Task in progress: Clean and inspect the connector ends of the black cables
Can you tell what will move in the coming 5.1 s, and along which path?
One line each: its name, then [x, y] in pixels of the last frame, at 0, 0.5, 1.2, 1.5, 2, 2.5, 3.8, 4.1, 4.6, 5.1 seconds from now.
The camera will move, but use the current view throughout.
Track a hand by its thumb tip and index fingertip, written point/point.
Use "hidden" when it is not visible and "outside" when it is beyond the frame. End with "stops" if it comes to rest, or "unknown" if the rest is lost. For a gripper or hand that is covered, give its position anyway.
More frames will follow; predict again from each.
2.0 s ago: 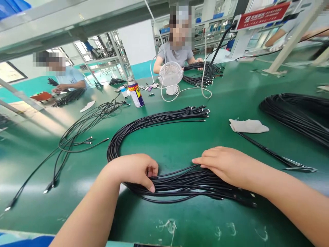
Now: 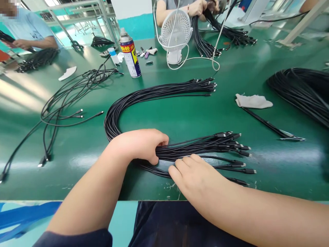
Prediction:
small bunch of black cables: [160, 173] [163, 174] [206, 146] [225, 148] [214, 140] [192, 145] [206, 151] [198, 148] [191, 147] [192, 145]
thin black pen-like tool: [263, 122] [263, 122] [263, 122] [263, 122] [251, 107] [278, 110] [219, 106] [246, 95] [225, 109] [225, 110]
left hand: [153, 160]/[161, 153] [180, 156]/[191, 147] [212, 151]/[210, 144] [240, 161]/[228, 160] [236, 142]/[220, 151] [221, 124]/[214, 135] [237, 122]/[222, 137] [218, 114]/[211, 125] [207, 114]/[207, 124] [210, 115]/[211, 130]
right hand: [179, 179]/[178, 178] [196, 186]/[184, 175] [239, 145]/[226, 145] [241, 155]/[234, 148] [252, 110]/[250, 110] [270, 83]/[251, 94] [208, 105]/[198, 114] [220, 97]/[213, 94] [205, 115]/[209, 116] [205, 117]/[208, 117]

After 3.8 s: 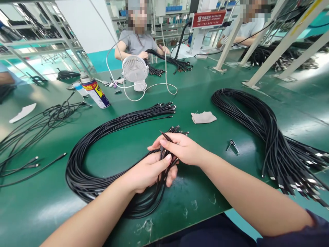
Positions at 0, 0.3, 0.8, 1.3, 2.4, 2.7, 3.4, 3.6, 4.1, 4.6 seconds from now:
small bunch of black cables: [159, 187] [154, 185] [151, 182] [151, 180] [152, 180] [150, 177] [148, 170] [148, 171] stops
thin black pen-like tool: [168, 139] [183, 128] [176, 137] [176, 137] [175, 136] [174, 136] [166, 144] stops
left hand: [178, 154]/[174, 166] [168, 146]/[167, 154] [162, 146]/[164, 154] [163, 147]/[167, 160] [167, 147]/[167, 153] [164, 145]/[166, 150] [161, 146]/[162, 149] [161, 146]/[162, 149] [162, 146]/[163, 152] [165, 149]/[157, 151]
right hand: [157, 141]/[154, 148] [164, 133]/[162, 129] [161, 146]/[165, 146] [162, 148]/[164, 147] [162, 140]/[169, 145] [159, 141]/[165, 145] [169, 143]/[164, 145] [170, 144]/[162, 146] [170, 144]/[164, 148] [169, 146]/[162, 146]

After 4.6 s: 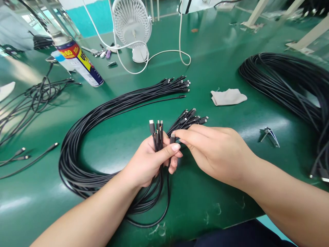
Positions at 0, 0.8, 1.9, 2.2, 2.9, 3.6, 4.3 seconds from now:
small bunch of black cables: [160, 180] [161, 181] [162, 180] [162, 180] [163, 181] [162, 185] [162, 187]
thin black pen-like tool: [179, 136] [178, 135] [211, 138] [214, 138] [183, 133] [195, 134] [198, 121]
left hand: [183, 145]/[170, 147] [179, 139]/[178, 148] [180, 138]/[180, 146] [179, 139]/[178, 151] [180, 138]/[180, 142] [183, 141]/[180, 155] [186, 143]/[182, 145]
right hand: [188, 139]/[176, 139] [187, 135]/[175, 134] [189, 137]/[179, 137] [190, 137]/[177, 132] [190, 136]/[178, 130] [184, 134]/[179, 139] [185, 121]/[190, 131]

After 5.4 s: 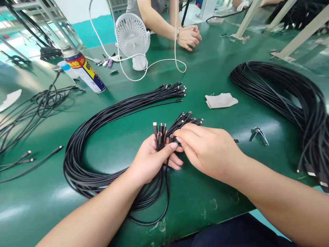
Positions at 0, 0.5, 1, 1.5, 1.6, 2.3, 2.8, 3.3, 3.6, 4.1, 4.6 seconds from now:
thin black pen-like tool: [206, 141] [208, 141] [212, 141] [217, 140] [215, 137] [192, 135] [189, 135] [189, 127] [194, 133] [192, 133] hidden
left hand: [182, 142]/[177, 142] [183, 143]/[174, 143] [184, 144]/[174, 142] [184, 143]/[174, 142] [183, 143]/[174, 143] [185, 145]/[178, 147] [185, 145]/[178, 144] [179, 140]/[179, 148] [184, 147]/[183, 150] [181, 143]/[182, 150] [175, 140]/[179, 147]
right hand: [183, 139]/[177, 139] [184, 142]/[178, 141] [188, 142]/[178, 139] [190, 140]/[180, 137] [188, 137]/[180, 136] [180, 138]/[175, 145] [176, 133]/[178, 141] [182, 128]/[183, 133] [179, 134]/[175, 132] [176, 136]/[179, 141] [186, 139]/[177, 140]

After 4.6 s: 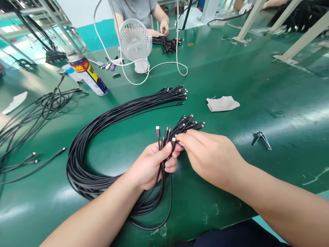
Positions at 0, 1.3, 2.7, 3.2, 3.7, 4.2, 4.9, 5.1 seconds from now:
thin black pen-like tool: hidden [214, 146] [212, 144] [213, 144] [215, 145] [215, 145] [190, 140] [190, 141]
left hand: [176, 144]/[180, 151] [180, 144]/[176, 152] [176, 143]/[180, 148] [176, 144]/[179, 152] [178, 143]/[178, 153] [179, 144]/[178, 152] [182, 146]/[183, 150] [183, 147]/[183, 151]
right hand: [187, 144]/[178, 144] [189, 145]/[179, 139] [189, 143]/[176, 139] [190, 144]/[176, 138] [190, 144]/[177, 138] [190, 145]/[177, 138] [183, 138]/[177, 142] [183, 139]/[178, 143]

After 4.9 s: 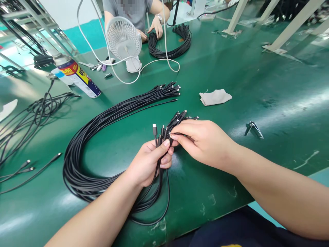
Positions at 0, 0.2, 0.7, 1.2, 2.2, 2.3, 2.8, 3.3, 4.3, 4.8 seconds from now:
thin black pen-like tool: [183, 135] [183, 136] [185, 134] [186, 133] [201, 144] [201, 145] [202, 141] [201, 142] [203, 139] [206, 138]
left hand: [175, 141]/[177, 146] [175, 142]/[177, 147] [175, 141]/[177, 147] [177, 142]/[177, 150] [175, 144]/[168, 144] stops
right hand: [176, 134]/[171, 138] [176, 134]/[172, 139] [176, 135]/[172, 139] [181, 136]/[176, 140] [180, 141]/[173, 142] [179, 141]/[173, 143] [177, 141]/[170, 139] [175, 142]/[171, 141] [180, 141]/[169, 137] [181, 142]/[169, 135]

